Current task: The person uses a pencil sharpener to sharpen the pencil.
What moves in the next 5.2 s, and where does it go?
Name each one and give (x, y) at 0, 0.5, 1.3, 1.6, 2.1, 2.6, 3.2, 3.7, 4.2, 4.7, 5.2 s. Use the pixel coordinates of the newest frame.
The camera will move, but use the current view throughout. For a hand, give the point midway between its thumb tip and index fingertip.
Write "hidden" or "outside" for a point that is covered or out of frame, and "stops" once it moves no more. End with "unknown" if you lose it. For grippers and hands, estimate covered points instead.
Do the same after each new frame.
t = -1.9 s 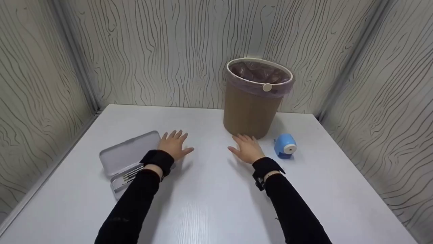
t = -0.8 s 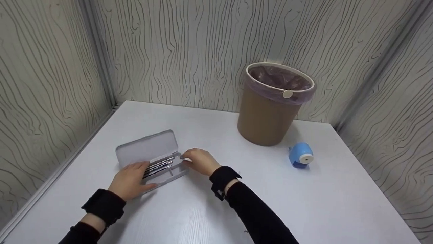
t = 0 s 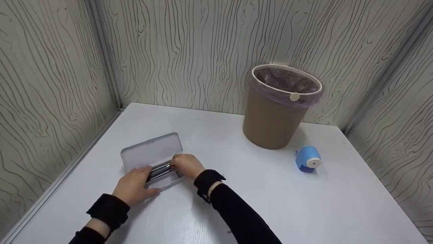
dark pencil: hidden hidden hidden hidden hidden (175, 166) (206, 152) (222, 143) (238, 142) (242, 145) (241, 152)
left hand: (161, 186) (161, 185) (161, 185) (161, 185) (161, 186) (162, 185) (187, 170) (227, 156) (244, 157) (247, 160) (245, 164)
right hand: (179, 174) (179, 173) (180, 171) (182, 170) (190, 167) (201, 164) (221, 162) (235, 161) (244, 164) (246, 167) (253, 166)

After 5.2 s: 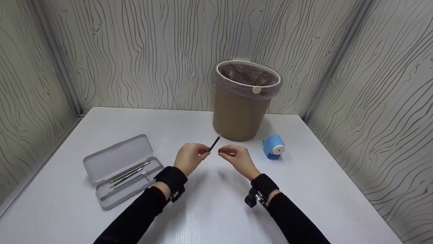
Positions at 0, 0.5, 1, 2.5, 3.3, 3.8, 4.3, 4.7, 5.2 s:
dark pencil: (212, 146) (213, 153) (215, 155) (216, 158) (208, 158) (207, 158) (206, 159) stops
blue hand-crank pencil sharpener: (274, 147) (274, 147) (274, 147) (274, 147) (273, 148) (272, 148) (264, 156) (246, 164) (240, 166)
left hand: (216, 157) (208, 161) (211, 162) (212, 165) (204, 166) (203, 164) (203, 167) (203, 169) (204, 170)
right hand: (224, 158) (230, 155) (230, 159) (241, 160) (276, 149) (277, 149) (267, 158) (247, 162) (239, 163)

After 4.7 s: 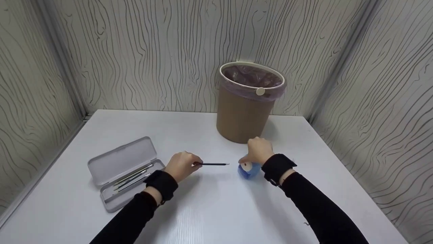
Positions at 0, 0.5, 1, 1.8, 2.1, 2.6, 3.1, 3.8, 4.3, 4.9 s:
blue hand-crank pencil sharpener: (250, 167) (244, 169) (245, 168) (244, 168) (242, 170) (238, 172) (236, 174) stops
right hand: (251, 164) (243, 165) (246, 164) (252, 171) (251, 174) (247, 177) (244, 179) stops

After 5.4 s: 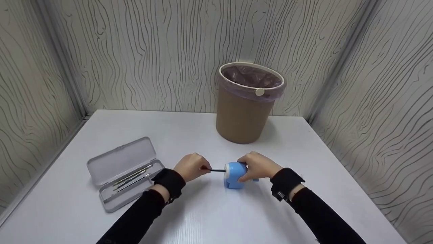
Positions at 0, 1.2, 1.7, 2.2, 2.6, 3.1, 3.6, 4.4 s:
blue hand-crank pencil sharpener: (235, 175) (234, 174) (224, 174) stops
left hand: (215, 177) (219, 178) (228, 179) (227, 181) stops
right hand: (243, 179) (240, 179) (232, 180) (229, 179) (231, 181) (245, 184) (245, 180) (244, 168)

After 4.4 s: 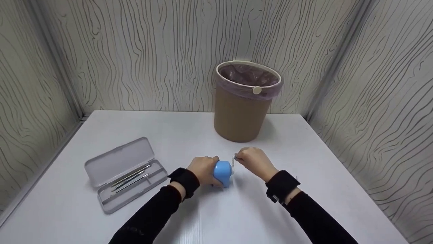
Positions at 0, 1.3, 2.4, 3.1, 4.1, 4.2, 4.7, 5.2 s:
right hand: (242, 166) (240, 189) (244, 175) (239, 164) (239, 182) (239, 184) (241, 190) (244, 187)

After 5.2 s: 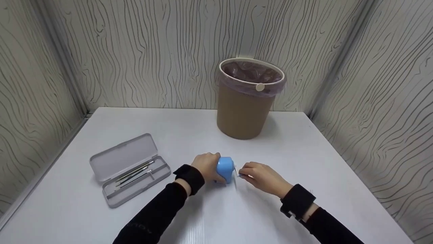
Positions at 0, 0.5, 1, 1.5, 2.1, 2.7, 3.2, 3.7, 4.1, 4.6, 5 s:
right hand: (246, 183) (246, 167) (243, 160) (242, 162) (242, 180) (244, 186) (246, 183) (246, 167) (245, 161) (242, 159) (241, 167)

